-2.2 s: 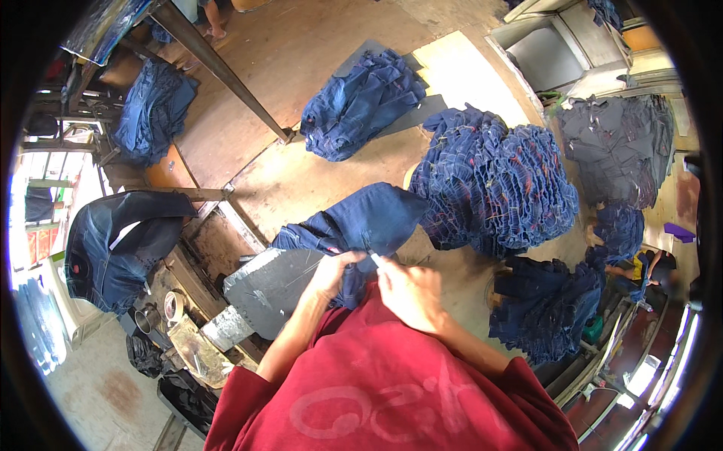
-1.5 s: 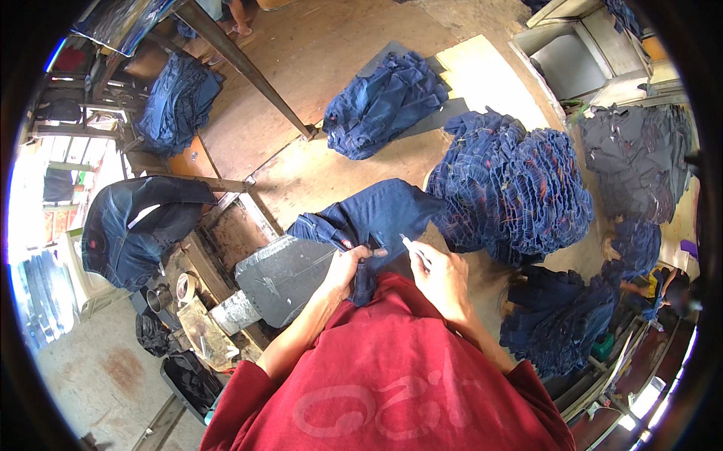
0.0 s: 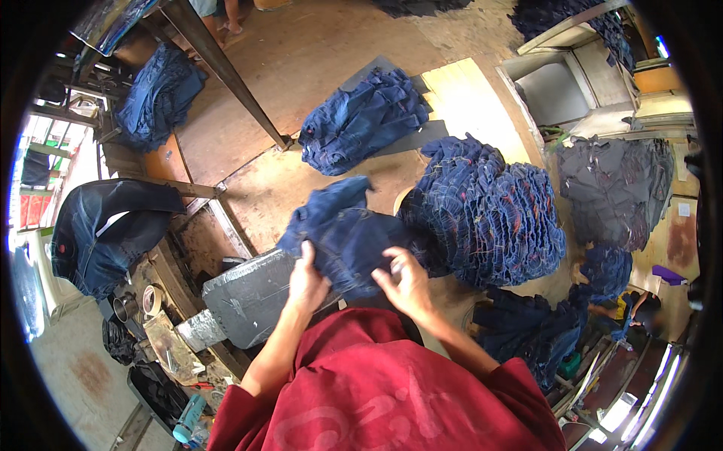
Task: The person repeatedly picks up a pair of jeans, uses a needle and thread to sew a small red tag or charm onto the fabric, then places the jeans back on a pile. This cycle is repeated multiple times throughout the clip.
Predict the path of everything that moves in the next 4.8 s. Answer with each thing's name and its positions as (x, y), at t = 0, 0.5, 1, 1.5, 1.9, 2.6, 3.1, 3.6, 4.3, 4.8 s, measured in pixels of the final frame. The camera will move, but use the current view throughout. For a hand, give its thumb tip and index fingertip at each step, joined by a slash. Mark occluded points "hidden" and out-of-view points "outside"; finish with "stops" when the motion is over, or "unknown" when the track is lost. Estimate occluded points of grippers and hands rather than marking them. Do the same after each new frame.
blue denim jeans: (348, 239) (295, 275) (286, 278) (290, 268) (294, 268) stops
small metal hand tool: (395, 271) (355, 284) (307, 288) (293, 263) (305, 278) (303, 274) (306, 274) (307, 277) stops
left hand: (303, 241)/(325, 233) (252, 335)/(250, 322) (329, 233)/(298, 232) (319, 213)/(301, 221) (315, 208)/(300, 221) stops
right hand: (378, 268)/(390, 256) (349, 296)/(355, 294) (313, 296)/(309, 289) (301, 274)/(295, 269) (310, 286)/(307, 281) (310, 283)/(308, 281) (311, 281)/(309, 280) (311, 285)/(307, 280) (316, 287)/(314, 285) (316, 285)/(314, 279)

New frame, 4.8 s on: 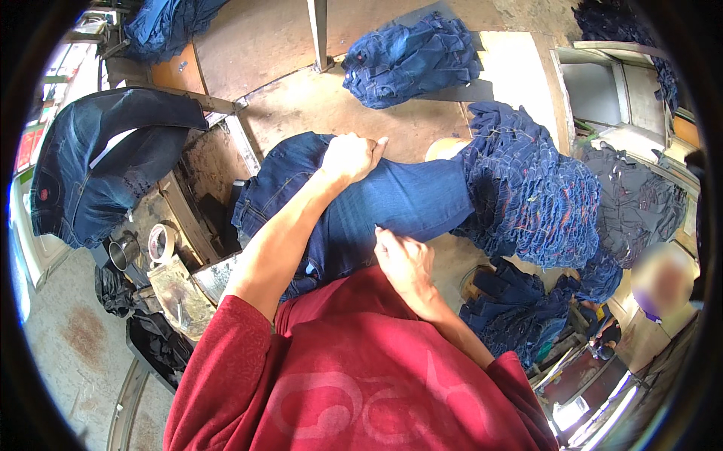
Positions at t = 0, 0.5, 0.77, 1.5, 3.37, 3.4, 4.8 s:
small metal hand tool: (377, 228) (378, 222) (394, 216) (397, 221) (407, 229) (407, 229) (487, 166)
left hand: (387, 144)/(369, 154) (345, 246)/(341, 239) (343, 244)/(337, 237) (377, 240)/(378, 238) (381, 253)/(382, 253) (380, 254)/(382, 250) (308, 245)/(288, 248)
right hand: (382, 237)/(382, 230) (378, 222)/(386, 219) (393, 216)/(402, 214) (394, 224)/(396, 219) (398, 235)/(406, 241) (398, 235)/(407, 241) (468, 158)/(475, 165)

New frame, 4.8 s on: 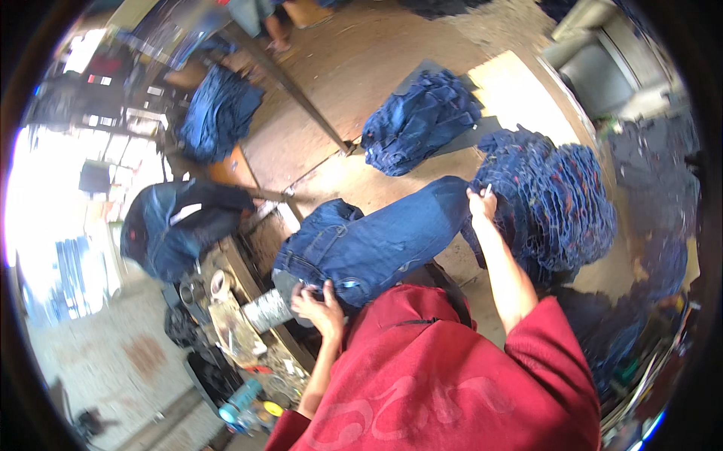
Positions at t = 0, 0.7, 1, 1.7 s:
blue denim jeans: (367, 242) (464, 130) (446, 99) (435, 114)
small metal hand tool: (488, 191) (522, 256) (602, 214) (647, 179)
blue denim jeans: hidden hidden (608, 227) (613, 177)
left hand: (329, 283)/(314, 286) (452, 123)/(452, 117) (394, 96)/(392, 97) (386, 156)/(385, 155)
right hand: (467, 189)/(479, 194) (513, 246)/(516, 254) (597, 203)/(600, 216) (637, 171)/(637, 174)

